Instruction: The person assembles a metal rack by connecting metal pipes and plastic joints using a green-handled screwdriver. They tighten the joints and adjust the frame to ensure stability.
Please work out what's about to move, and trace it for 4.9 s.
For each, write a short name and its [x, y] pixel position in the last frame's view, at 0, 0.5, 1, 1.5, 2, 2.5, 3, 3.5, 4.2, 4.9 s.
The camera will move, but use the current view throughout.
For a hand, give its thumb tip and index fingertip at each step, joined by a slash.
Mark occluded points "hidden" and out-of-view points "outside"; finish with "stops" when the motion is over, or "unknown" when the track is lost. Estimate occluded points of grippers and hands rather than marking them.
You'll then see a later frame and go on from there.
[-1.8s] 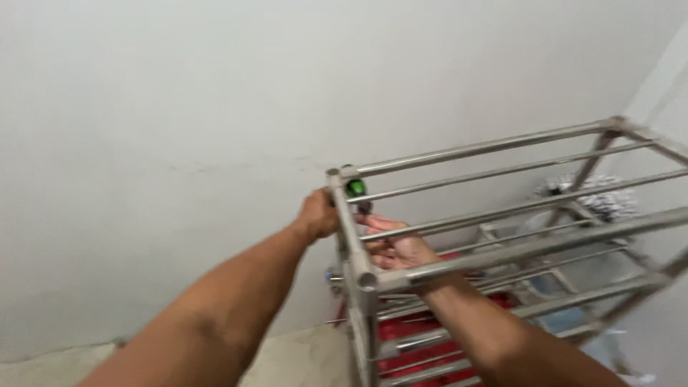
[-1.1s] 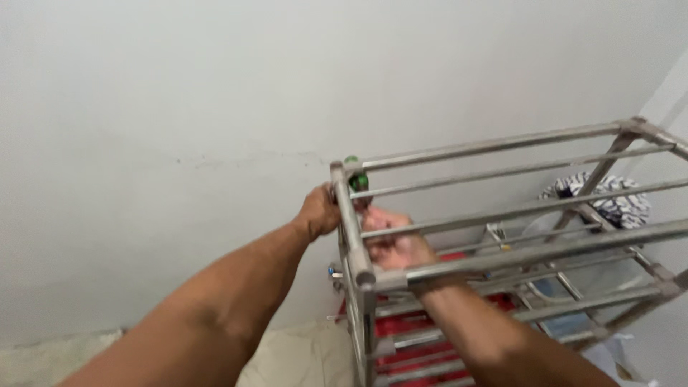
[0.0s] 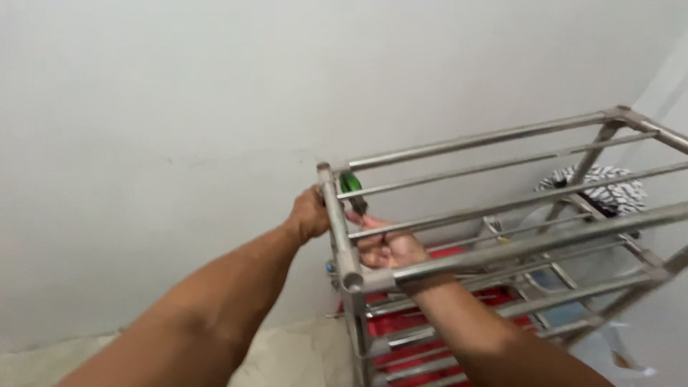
green-handled screwdriver: [359, 206] [361, 204] [352, 201] [378, 237] [364, 228] [358, 215] [360, 214] [353, 186] [368, 214] [367, 222]
left hand: [344, 211]/[333, 199] [346, 211]/[342, 201] [345, 208]/[344, 196] [342, 217]/[336, 206] [339, 220]/[334, 203] [341, 222]/[330, 211] [342, 218]/[329, 204] [350, 222]/[330, 198] [327, 185]/[325, 184] [332, 173]/[314, 172]
right hand: [372, 222]/[355, 220] [367, 214]/[353, 214] [361, 209]/[344, 208] [372, 238]/[377, 235] [362, 235]/[353, 231] [366, 223]/[353, 223] [366, 222]/[356, 221] [356, 198]/[345, 191] [375, 221]/[364, 222] [370, 232]/[366, 234]

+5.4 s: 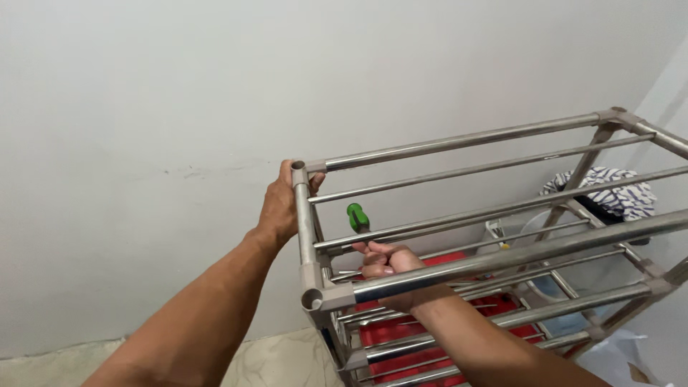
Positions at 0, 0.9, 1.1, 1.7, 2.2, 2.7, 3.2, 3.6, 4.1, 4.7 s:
green-handled screwdriver: [364, 234] [368, 261] [369, 266] [372, 296] [361, 275] [425, 283] [580, 252] [621, 215] [670, 202] [652, 206]
detachable steel rack shelf: [495, 193] [501, 188] [492, 185] [474, 175] [478, 169] [486, 173] [486, 173] [423, 159] [484, 156] [514, 145]
steel tube rack frame: [478, 301] [480, 302] [466, 302] [456, 301] [456, 297] [466, 304] [466, 304] [425, 283] [478, 275] [504, 265]
left hand: [322, 175]/[302, 177] [309, 299]/[328, 286] [334, 286]/[331, 273] [350, 272]/[335, 256] [345, 271]/[328, 250] [368, 332]/[343, 345] [577, 231]/[570, 229] [623, 180]/[602, 160] outside/[653, 147] outside/[665, 145]
right hand: [371, 242]/[357, 244] [373, 271]/[363, 273] [374, 275]/[366, 278] [376, 302]/[359, 306] [369, 289]/[351, 292] [428, 291]/[413, 294] [583, 262]/[569, 262] [632, 228]/[614, 230] [686, 211]/[664, 215] [663, 212]/[651, 219]

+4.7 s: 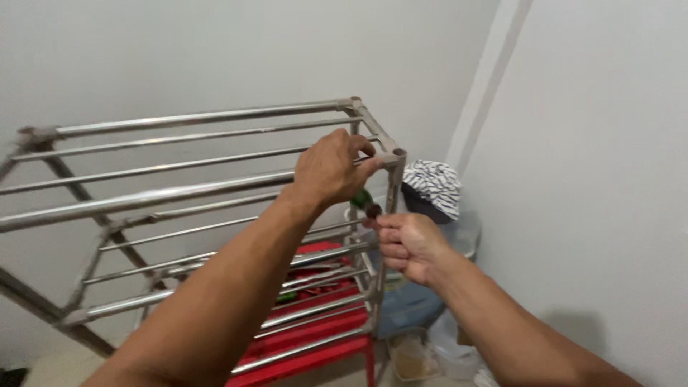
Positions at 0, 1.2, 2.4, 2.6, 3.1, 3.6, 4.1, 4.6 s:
green-handled screwdriver: [372, 211] [389, 207] [424, 211] [424, 210] [383, 213] [382, 193] [375, 203] [377, 206]
steel tube rack frame: [237, 267] [239, 268] [230, 273] [223, 269] [228, 266] [229, 260] [228, 268] [233, 270]
left hand: [383, 164]/[368, 156] [346, 167]/[325, 161] [338, 162]/[382, 164] [367, 178]/[378, 187] [395, 183]/[393, 195] [398, 174]/[395, 183] [389, 167]/[384, 186] [398, 164]/[389, 185]
right hand: [379, 216]/[371, 222] [397, 221]/[388, 221] [439, 221]/[422, 233] [440, 226]/[426, 235] [401, 221]/[387, 236] [397, 195]/[389, 208] [386, 216]/[376, 224] [383, 218]/[374, 225]

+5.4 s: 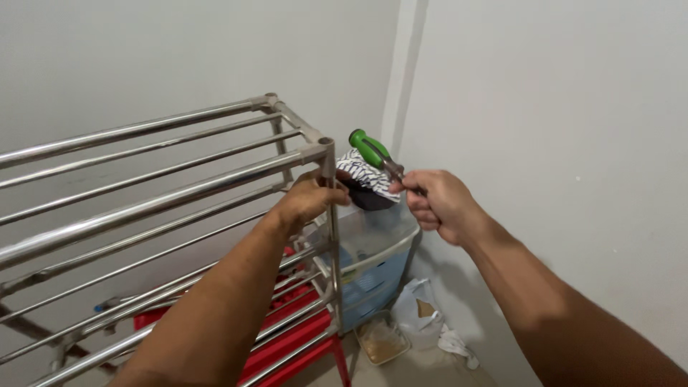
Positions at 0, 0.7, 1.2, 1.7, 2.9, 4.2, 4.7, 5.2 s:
green-handled screwdriver: [393, 170] [314, 139] [310, 123] [291, 133] [307, 151] [380, 155] [362, 165] [348, 171]
detachable steel rack shelf: [151, 164] [93, 192] [128, 192] [121, 197] [114, 199] [131, 152] [128, 148] [123, 149]
steel tube rack frame: [188, 296] [183, 318] [225, 303] [207, 301] [195, 308] [189, 280] [194, 271] [196, 276]
left hand: [346, 202]/[347, 183] [286, 143]/[280, 138] [320, 129]/[310, 123] [305, 114]/[294, 124] [306, 145]/[297, 148] [341, 155]/[339, 162] [348, 153]/[343, 153] [340, 135]/[332, 151]
right hand: [410, 180]/[395, 191] [331, 142]/[342, 148] [321, 122]/[313, 138] [306, 130]/[302, 150] [320, 151]/[323, 172] [400, 159]/[396, 181] [377, 160]/[377, 179] [363, 174]/[361, 189]

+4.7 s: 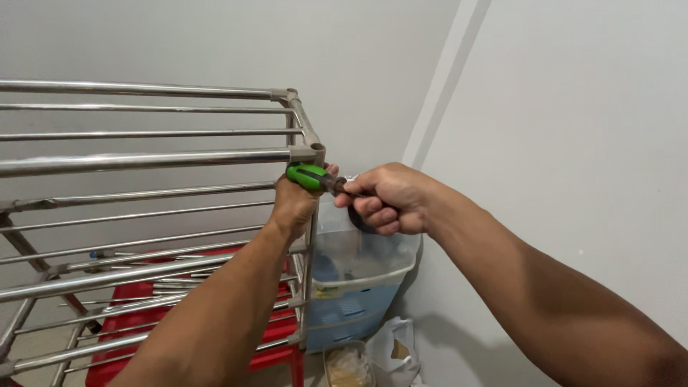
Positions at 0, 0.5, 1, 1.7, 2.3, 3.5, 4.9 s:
green-handled screwdriver: [333, 185] [321, 188] [320, 189] [364, 141] [348, 150] [335, 126] [331, 104]
detachable steel rack shelf: [124, 121] [117, 120] [129, 117] [130, 124] [158, 125] [163, 139] [144, 146]
steel tube rack frame: [153, 247] [148, 251] [154, 252] [151, 256] [187, 272] [182, 279] [176, 281]
left hand: [334, 171]/[331, 170] [328, 151]/[319, 166] [328, 148]/[318, 171] [337, 151]/[333, 161] [308, 120]/[338, 148] [269, 131]/[272, 155] [185, 142]/[205, 166]
right hand: [351, 183]/[345, 202] [335, 194]/[330, 208] [330, 202]/[323, 214] [366, 157]/[359, 159] [342, 145]/[324, 157] [323, 126]/[314, 131] [324, 117]/[325, 129]

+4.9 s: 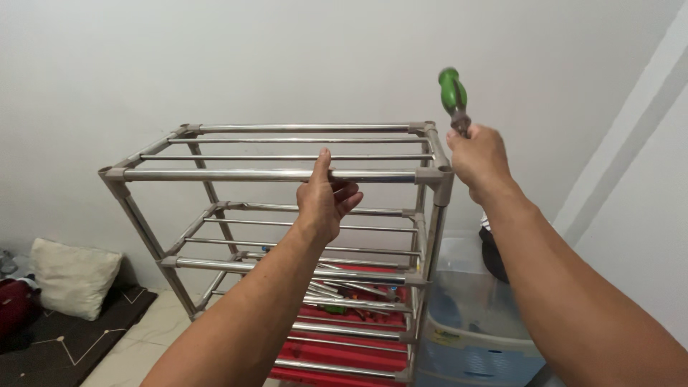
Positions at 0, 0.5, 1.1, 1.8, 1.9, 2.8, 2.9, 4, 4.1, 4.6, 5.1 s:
green-handled screwdriver: [460, 121] [320, 139] [231, 167] [214, 226] [208, 223] [214, 182] [219, 188] [242, 174] [247, 176] [270, 190] [284, 201]
detachable steel rack shelf: [292, 149] [312, 149] [312, 149] [270, 128] [268, 138] [281, 152] [289, 154] [314, 120] [320, 120] [354, 130] [359, 137]
steel tube rack frame: [301, 263] [323, 260] [323, 260] [303, 238] [301, 246] [288, 267] [287, 266] [287, 274] [289, 274] [309, 278] [315, 279]
left hand: [324, 150]/[337, 173] [252, 169]/[265, 184] [185, 201]/[150, 198] [182, 188]/[184, 189] [185, 190]/[184, 197] [175, 196]/[185, 198] [173, 197]/[178, 196] [178, 210]/[181, 187] [181, 213]/[181, 186] [201, 226]/[204, 234] [213, 258]/[185, 278]
right hand: [450, 134]/[450, 146] [310, 153]/[315, 154] [216, 181]/[223, 182] [213, 237]/[217, 238] [199, 229]/[212, 234] [201, 163]/[207, 175] [205, 170]/[213, 180] [230, 172]/[227, 177] [235, 175]/[233, 180] [258, 190]/[259, 194] [272, 205]/[270, 209]

